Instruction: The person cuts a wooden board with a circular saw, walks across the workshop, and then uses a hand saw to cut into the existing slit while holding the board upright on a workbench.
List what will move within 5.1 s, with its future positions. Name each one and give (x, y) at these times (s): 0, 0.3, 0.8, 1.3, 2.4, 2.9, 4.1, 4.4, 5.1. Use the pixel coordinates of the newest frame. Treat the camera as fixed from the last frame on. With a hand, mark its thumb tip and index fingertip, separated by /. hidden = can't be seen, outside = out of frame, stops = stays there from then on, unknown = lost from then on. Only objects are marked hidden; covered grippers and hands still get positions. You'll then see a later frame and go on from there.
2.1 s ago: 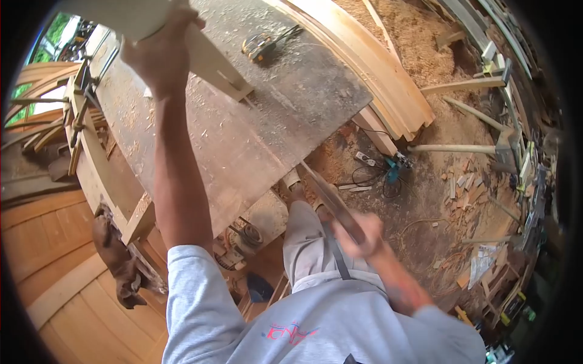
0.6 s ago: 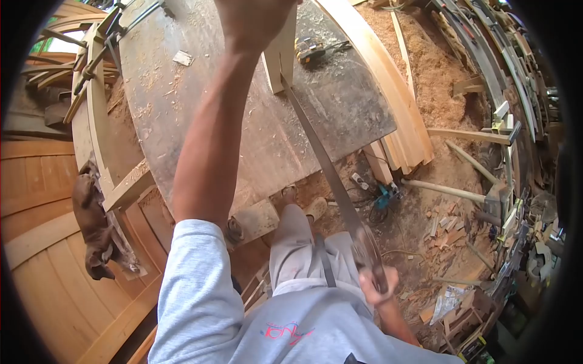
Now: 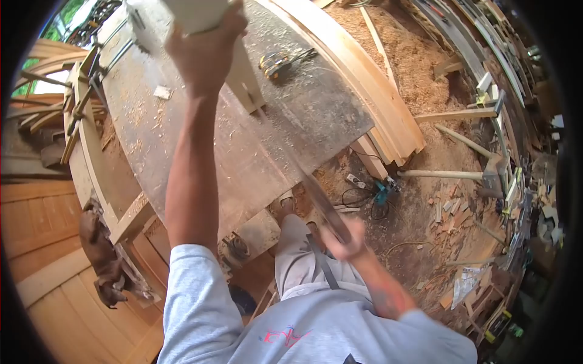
curved wooden board with slit: (232, 56) (224, 50) (219, 47) (228, 55) (215, 43) (214, 40) (192, 23) (189, 19) (197, 17)
hand saw with wooden handle: (308, 182) (319, 208) (305, 188) (309, 172) (313, 195) (312, 182) (287, 136) (284, 133) (261, 115)
left hand: (232, 7)/(225, 4) (229, 7)/(221, 3) outside (228, 3)/outside outside outside outside outside outside
right hand: (325, 230)/(324, 223) (338, 255)/(339, 249) (327, 240)/(330, 236) (320, 212)/(326, 212) (347, 261)/(349, 250) (336, 239)/(341, 229) (321, 200)/(322, 181) (317, 187)/(319, 173) (282, 151)/(288, 150)

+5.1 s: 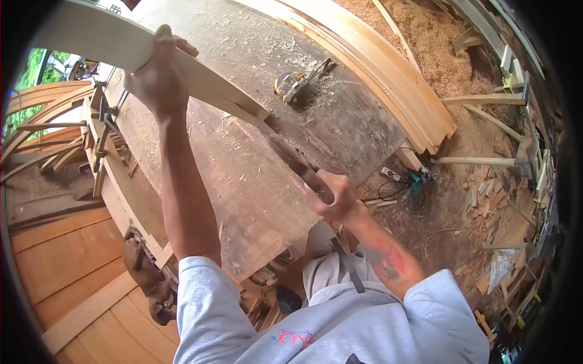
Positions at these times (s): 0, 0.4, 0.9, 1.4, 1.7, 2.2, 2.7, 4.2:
curved wooden board with slit: (187, 73) (210, 96) (210, 90) (206, 89) (207, 90) (206, 89) (217, 101) (202, 89)
hand saw with wooden handle: (287, 155) (347, 229) (340, 215) (339, 212) (310, 176) (298, 165) (298, 161) (320, 183)
left hand: (171, 30)/(173, 24) (183, 42)/(180, 42) (196, 40)/(204, 44) (184, 40)/(188, 39) (182, 44)/(185, 40) (177, 45)/(176, 38) (184, 45)/(181, 41) (184, 43)/(190, 40)
right hand: (314, 190)/(320, 189) (376, 288)/(378, 283) (369, 271)/(373, 266) (374, 265)/(377, 264) (344, 228)/(350, 224) (332, 221)/(338, 214) (324, 206)/(326, 203) (349, 237)/(354, 229)

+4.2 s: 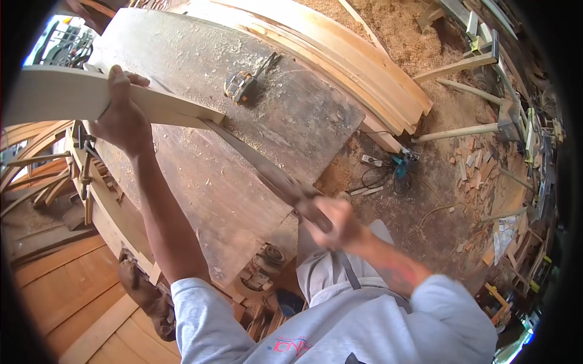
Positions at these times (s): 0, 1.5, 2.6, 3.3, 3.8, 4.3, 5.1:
curved wooden board with slit: (141, 103) (138, 97) (138, 99) (153, 104) (156, 112) (155, 112) (150, 106)
hand saw with wooden handle: (271, 173) (309, 198) (315, 210) (330, 220) (313, 216) (339, 219) (254, 164)
left hand: (119, 67)/(126, 63) (120, 66)/(122, 59) (120, 67)/(123, 60) (128, 62)/(125, 65) (127, 67)/(123, 71) (120, 67)/(111, 66) (120, 67)/(130, 67)
right hand: (313, 225)/(315, 216) (361, 249)/(362, 245) (359, 261)/(360, 257) (360, 269)/(363, 268) (338, 259)/(341, 259) (364, 261)/(367, 258) (290, 203)/(289, 194)

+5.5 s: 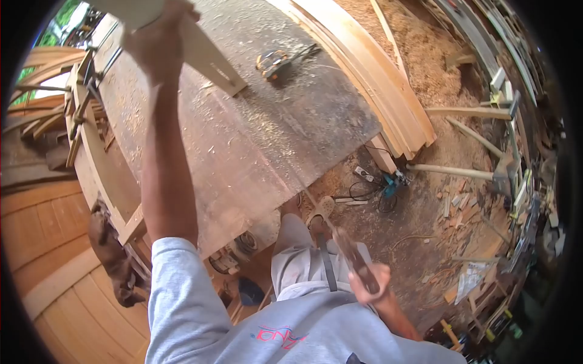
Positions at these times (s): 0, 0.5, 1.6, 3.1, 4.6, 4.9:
curved wooden board with slit: (193, 45) (198, 56) (185, 38) (150, 64) (160, 31) (86, 82)
hand saw with wooden handle: (326, 220) (345, 227) (321, 208) (311, 191) (317, 203) (341, 178)
left hand: outside outside outside/(187, 2) (137, 17)/(146, 29) (176, 18)/(175, 26) (135, 105)/(128, 112)
right hand: (348, 265)/(347, 259) (357, 268)/(358, 265) (358, 273)/(364, 272) (348, 259)/(359, 254) (349, 263)/(355, 257) (401, 252)/(407, 247)

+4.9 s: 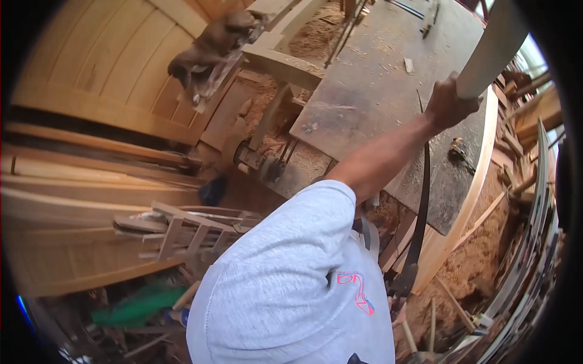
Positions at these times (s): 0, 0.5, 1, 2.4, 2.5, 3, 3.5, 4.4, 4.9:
curved wooden board with slit: (483, 64) (173, 240) (172, 319) (163, 278) (162, 272) (217, 219) (360, 165) (422, 138) (424, 142)
hand saw with wooden handle: (420, 223) (371, 264) (300, 294) outside (351, 354) (405, 337) (398, 328) (428, 296) (412, 301)
left hand: (474, 95)/(463, 84) (220, 225)/(225, 225) (187, 303)/(193, 304) (179, 274)/(186, 273) (173, 266)/(182, 265) (180, 211)/(201, 210) (352, 126)/(353, 135) (435, 181)/(452, 169) (450, 189)/(457, 184)
right hand: (386, 296)/(390, 299) (397, 312)/(402, 311) (349, 308)/(350, 304) outside outside (399, 362)/(406, 359) (395, 357)/(393, 358) (421, 325)/(416, 328) (397, 328)/(391, 331)

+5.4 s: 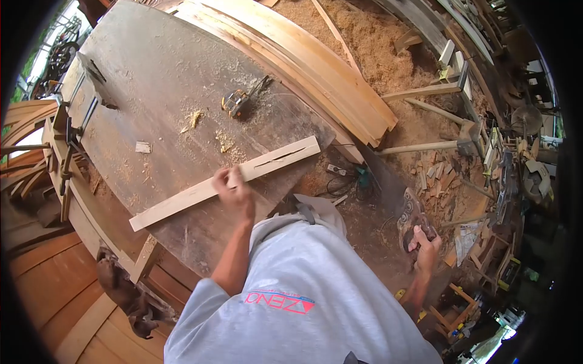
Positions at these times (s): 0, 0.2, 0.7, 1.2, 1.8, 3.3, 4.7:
curved wooden board with slit: (217, 185) (223, 181) (193, 168) (121, 101) (142, 89) (138, 88) (147, 90)
hand saw with wooden handle: (399, 196) (398, 174) (417, 173) (396, 196) (393, 206) (339, 194) (316, 189)
left hand: (237, 167)/(230, 171) (185, 190)/(187, 210) (149, 157)/(140, 180) (99, 58)/(66, 84) (115, 36)/(94, 53) (114, 50)/(112, 54) (118, 42)/(119, 47)
right hand: (417, 224)/(416, 226) (421, 211)/(419, 209) (432, 227)/(435, 222) (463, 245)/(464, 240) (447, 246)/(450, 244) (370, 238)/(380, 225) (348, 222)/(352, 217)

